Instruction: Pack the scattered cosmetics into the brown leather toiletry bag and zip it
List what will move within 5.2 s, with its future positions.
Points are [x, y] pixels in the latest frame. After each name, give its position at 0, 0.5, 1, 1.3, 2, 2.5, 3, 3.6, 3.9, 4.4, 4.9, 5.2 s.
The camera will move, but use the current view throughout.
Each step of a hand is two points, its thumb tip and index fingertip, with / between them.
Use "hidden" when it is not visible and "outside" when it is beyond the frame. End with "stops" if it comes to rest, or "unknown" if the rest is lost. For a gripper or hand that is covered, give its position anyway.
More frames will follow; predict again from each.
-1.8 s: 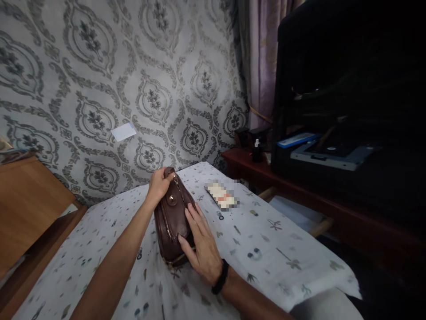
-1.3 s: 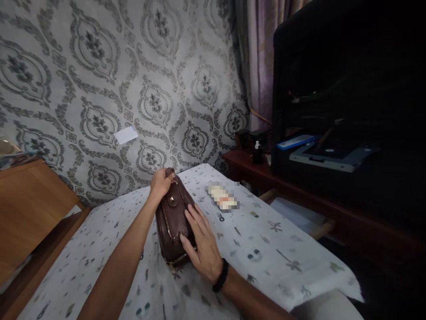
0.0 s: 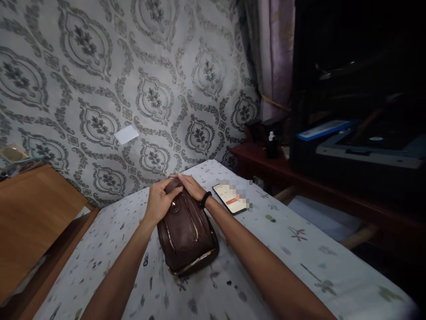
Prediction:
brown leather toiletry bag: [184, 228] [183, 228] [176, 231] [176, 228] [175, 228] [174, 231] [173, 231] [171, 232] [171, 231] [170, 233] stops
left hand: [182, 187]/[181, 187] [166, 189]/[166, 187] [156, 198]/[158, 200] [156, 194]/[159, 196] [157, 196]/[158, 197] [156, 197]/[156, 202] [156, 201]/[158, 205] [158, 211]/[160, 202] [157, 215]/[160, 202] [155, 204]/[158, 209] [155, 209]/[156, 221] [154, 214]/[158, 223]
right hand: [179, 173]/[168, 179] [177, 181]/[172, 180] [164, 212]/[172, 190] [168, 211]/[171, 189] [165, 214]/[173, 190] [167, 209]/[173, 191] [170, 220]/[181, 194] [173, 240]/[185, 207] [175, 239]/[184, 207] [172, 243]/[184, 212] stops

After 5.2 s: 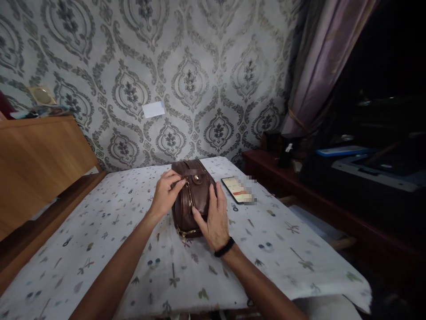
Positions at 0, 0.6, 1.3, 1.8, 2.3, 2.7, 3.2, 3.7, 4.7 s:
brown leather toiletry bag: [194, 198] [193, 198] [193, 200] [193, 198] [195, 198] [201, 201] [202, 200] [203, 201] [202, 198]
left hand: [185, 179]/[185, 187] [184, 191]/[188, 177] [187, 178]/[186, 180] [186, 180]/[187, 179] [189, 188]/[190, 187] [207, 173]/[207, 168] [210, 166]/[203, 170] [213, 170]/[207, 174] [215, 181]/[209, 184]
right hand: [195, 206]/[211, 184] [195, 207]/[211, 185] [195, 207]/[211, 185] [196, 206]/[213, 185] [199, 208]/[213, 185] [208, 210]/[213, 190] [213, 209]/[212, 191] [210, 208]/[209, 193] [207, 206]/[219, 187]

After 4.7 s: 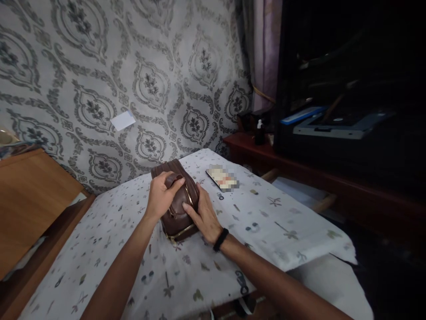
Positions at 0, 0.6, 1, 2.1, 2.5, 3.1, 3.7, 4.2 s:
left hand: [183, 178]/[180, 183] [186, 184]/[184, 189] [189, 188]/[187, 192] [162, 197]/[163, 193] [159, 199]/[163, 193] [156, 196]/[163, 192] [161, 207]/[167, 202] [168, 208]/[171, 198]
right hand: [185, 204]/[196, 182] [185, 204]/[195, 181] [187, 203]/[195, 181] [180, 210]/[195, 181] [173, 210]/[193, 180] [174, 209]/[193, 180] [175, 210]/[193, 180] [185, 206]/[195, 181]

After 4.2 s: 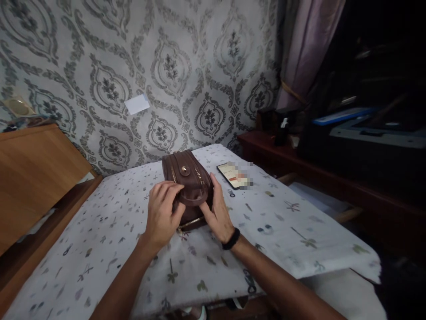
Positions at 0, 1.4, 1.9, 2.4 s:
left hand: [182, 197]/[186, 188] [201, 179]/[198, 183] [202, 180]/[202, 182] [204, 186]/[201, 188]
right hand: [199, 197]/[211, 173] [207, 187]/[208, 174] [201, 192]/[208, 174] [202, 192]/[207, 173]

